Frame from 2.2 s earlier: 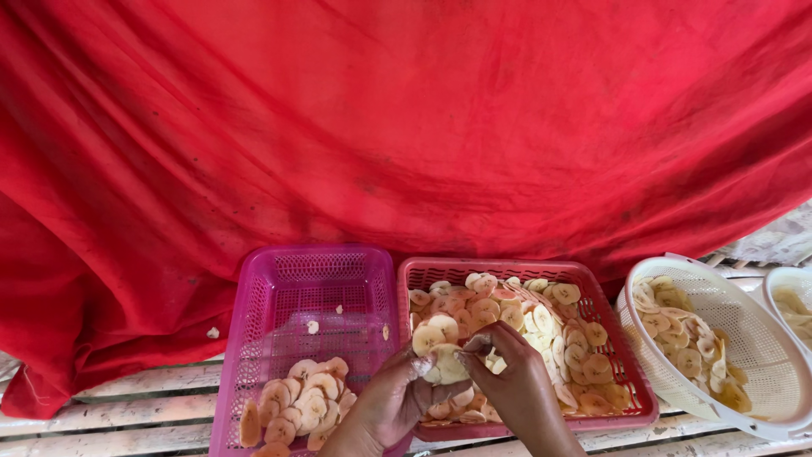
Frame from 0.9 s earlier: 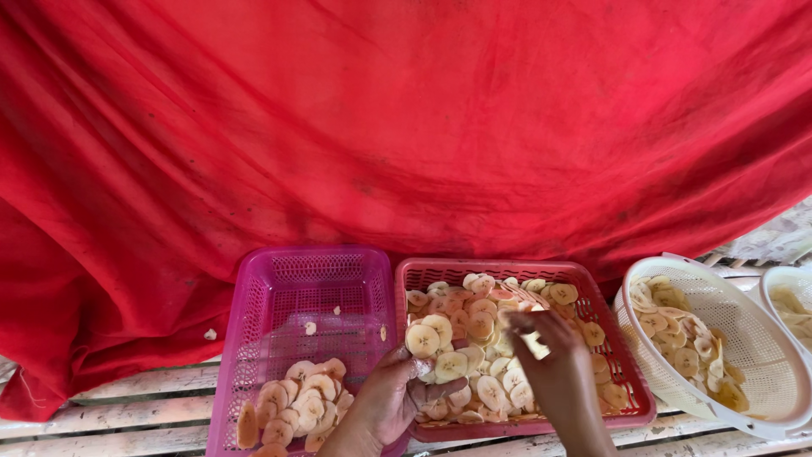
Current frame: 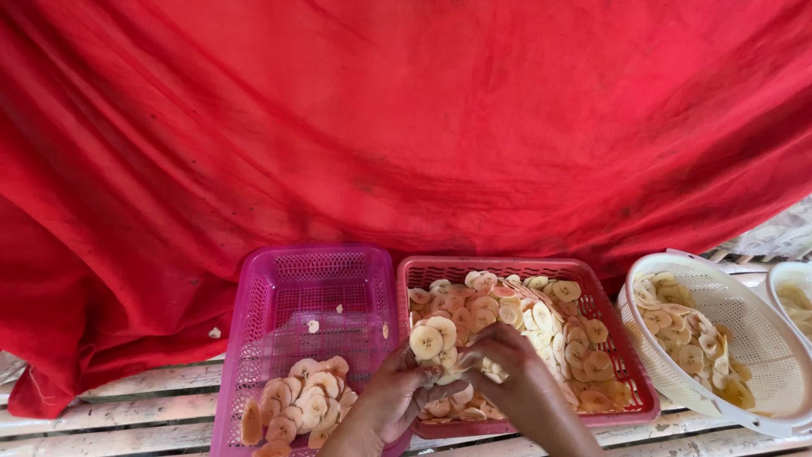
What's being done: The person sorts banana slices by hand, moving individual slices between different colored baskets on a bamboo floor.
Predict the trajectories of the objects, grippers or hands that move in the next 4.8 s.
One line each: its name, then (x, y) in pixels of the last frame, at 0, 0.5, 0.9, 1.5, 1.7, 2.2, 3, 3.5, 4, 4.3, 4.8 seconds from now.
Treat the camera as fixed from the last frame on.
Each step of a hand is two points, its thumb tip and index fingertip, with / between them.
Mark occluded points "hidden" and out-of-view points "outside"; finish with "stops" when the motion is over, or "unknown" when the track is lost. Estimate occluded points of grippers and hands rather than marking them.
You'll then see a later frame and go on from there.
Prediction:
bunch of banana slices: (436, 345) (453, 359) (449, 364) (454, 359) (453, 360) (453, 360) (448, 354) (437, 343) (434, 342) stops
left hand: (436, 367)/(443, 337) (441, 365)/(445, 329) (443, 376)/(460, 352) (444, 364)/(458, 348) (443, 364)/(460, 349) (442, 357)/(451, 345) (439, 375)/(451, 341) (422, 364)/(443, 333) (412, 345)/(439, 340) (412, 347)/(440, 340) (428, 356)/(434, 331)
right hand: (469, 372)/(467, 355) (522, 320)/(535, 301) (461, 361)/(466, 338) (493, 332)/(496, 314) (456, 354)/(459, 325) (516, 314)/(532, 281) (486, 344)/(484, 314) (526, 326)/(525, 310) (441, 372)/(450, 351) (445, 373)/(447, 349) (490, 342)/(489, 318)

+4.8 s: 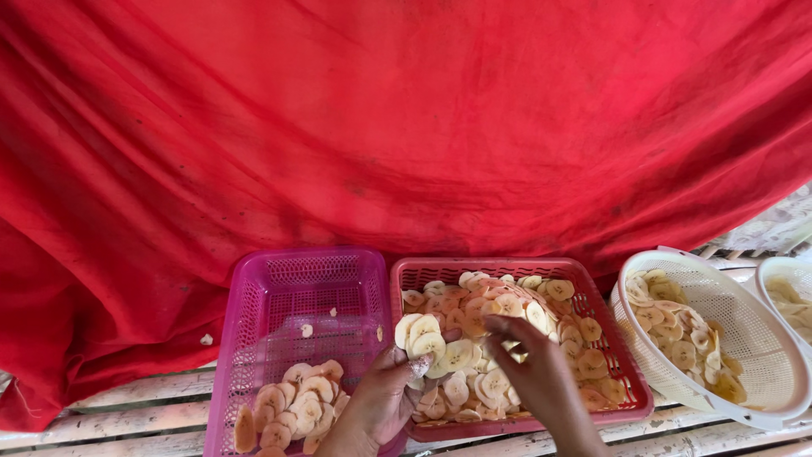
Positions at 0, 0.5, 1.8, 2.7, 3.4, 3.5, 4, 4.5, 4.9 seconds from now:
bunch of banana slices: (428, 344) (425, 345) (429, 344) (428, 345) (425, 343) (427, 343) (426, 339) (409, 333) (416, 334)
left hand: (427, 356)/(434, 331) (425, 353)/(435, 329) (414, 339)/(435, 336) (412, 337)/(438, 331) (412, 340)/(433, 338) (413, 342)/(434, 337) (428, 356)/(444, 337) (429, 351)/(425, 327) (431, 358)/(431, 333)
right hand: (490, 342)/(489, 318) (498, 346)/(492, 330) (483, 346)/(487, 340) (519, 321)/(517, 308) (443, 363)/(449, 348) (448, 354)/(453, 345) (475, 342)/(474, 334) (456, 360)/(457, 335) (453, 357)/(451, 340)

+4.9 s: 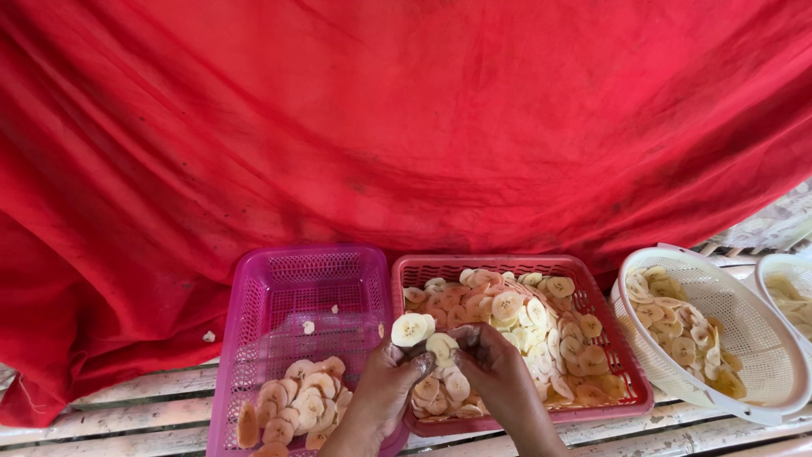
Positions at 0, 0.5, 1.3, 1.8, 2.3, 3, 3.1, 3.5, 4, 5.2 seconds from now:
bunch of banana slices: (416, 334) (419, 338) (433, 348) (446, 337) (444, 335) hidden hidden hidden hidden hidden
bunch of banana slices: (311, 392) (311, 392) (311, 392) (311, 392) (311, 392) (311, 392) (311, 392) (311, 392) (311, 392) (311, 416)
left hand: (431, 358)/(431, 333) (443, 358)/(441, 338) (447, 371)/(452, 355) (445, 355)/(448, 358) (441, 344)/(445, 345) (482, 296)/(497, 302) (486, 298)/(495, 277) (486, 324)/(471, 258) (420, 284)/(430, 261) (300, 414)/(324, 386)
right hand: (453, 356)/(451, 339) (451, 352)/(452, 337) (449, 353)/(451, 329) (460, 338)/(461, 329) (537, 303)/(546, 295) (560, 319)/(552, 311) (562, 315)/(557, 307) (528, 317)/(528, 298) (488, 331)/(482, 318) (514, 328)/(512, 319)

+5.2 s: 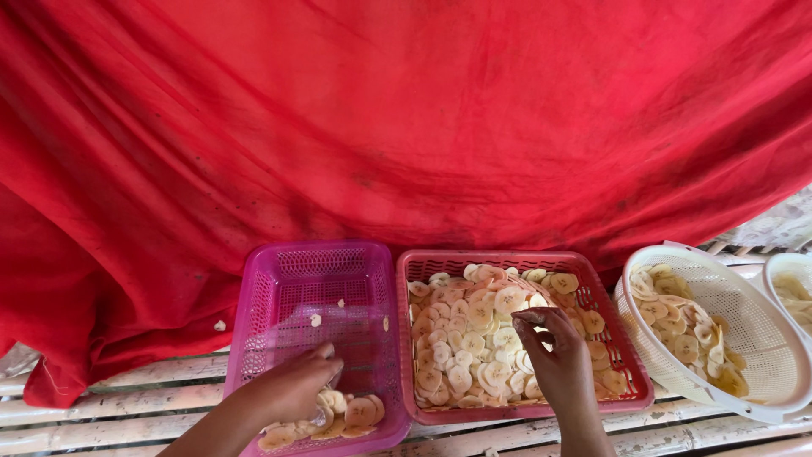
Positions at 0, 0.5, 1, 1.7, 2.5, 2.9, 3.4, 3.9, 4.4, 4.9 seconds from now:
bunch of banana slices: (317, 406) (323, 402) (348, 319) (415, 321) (439, 317) (442, 325) (447, 325) (443, 328) (450, 327) (441, 326)
left hand: (306, 405)/(330, 378) (315, 414)/(334, 392) (341, 310)/(350, 306) (421, 335)/(418, 305) (446, 327)/(447, 309) (443, 331)/(445, 315) (446, 336)/(449, 317) (455, 352)/(454, 318) (448, 339)/(449, 317) (436, 327)/(443, 314)
right hand: (518, 326)/(516, 317) (511, 327)/(507, 318) (438, 339)/(436, 324) (450, 329)/(450, 319) (464, 347)/(468, 331) (534, 321)/(541, 298) (484, 346)/(488, 340) (462, 334)/(465, 318) (541, 319)/(545, 312) (472, 344)/(478, 339)

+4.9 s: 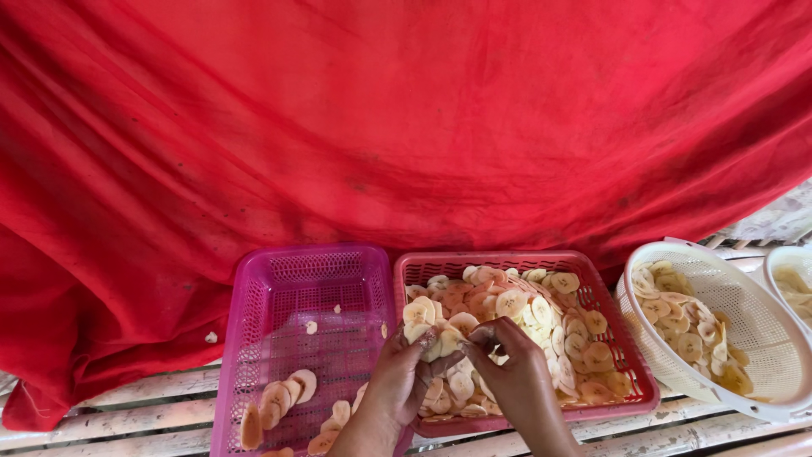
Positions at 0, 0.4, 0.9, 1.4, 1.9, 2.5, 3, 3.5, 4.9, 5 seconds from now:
bunch of banana slices: (435, 329) (434, 330) (442, 330) (435, 325) (428, 329) (433, 328) (426, 319) (440, 311) (484, 307) (487, 304)
left hand: (431, 328)/(437, 315) (441, 334)/(442, 318) (439, 333)/(444, 319) (432, 332)/(440, 318) (408, 319)/(438, 308) (418, 324)/(440, 311) (432, 326)/(435, 300) (451, 324)/(450, 299) (480, 325)/(479, 289) (486, 321)/(485, 286)
right hand: (468, 345)/(474, 340) (469, 350)/(465, 332) (535, 327)/(541, 296) (459, 341)/(464, 310) (526, 317)/(526, 303) (447, 353)/(458, 339) (500, 327)/(494, 310) (473, 337)/(477, 324) (484, 316)/(494, 288) (490, 315)/(495, 290)

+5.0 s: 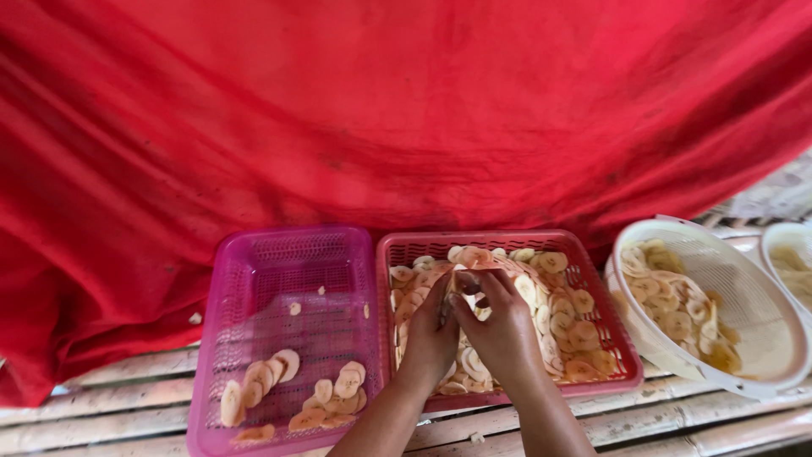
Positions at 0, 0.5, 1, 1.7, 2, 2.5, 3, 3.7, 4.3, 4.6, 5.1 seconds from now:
bunch of banana slices: (455, 287) (464, 294) (476, 314) (458, 300) (460, 298) (449, 285) (447, 276) (463, 285) (463, 291) (458, 289) (457, 298)
left hand: (456, 304)/(456, 269) (459, 303)/(459, 282) (472, 308)/(478, 295) (450, 298)/(459, 278) (451, 293)/(457, 274) (426, 272)/(440, 260) (443, 278)/(456, 258) (451, 293)/(451, 267) (454, 292)/(456, 280) (452, 291)/(453, 281) (453, 295)/(455, 287)
right hand: (456, 298)/(462, 272) (514, 282)/(511, 270) (500, 302)/(496, 286) (466, 313)/(459, 282) (473, 287)/(464, 271) (460, 307)/(451, 284) (449, 298)/(446, 270) (490, 287)/(488, 268) (503, 286)/(501, 271) (518, 278)/(520, 261) (490, 303)/(485, 280)

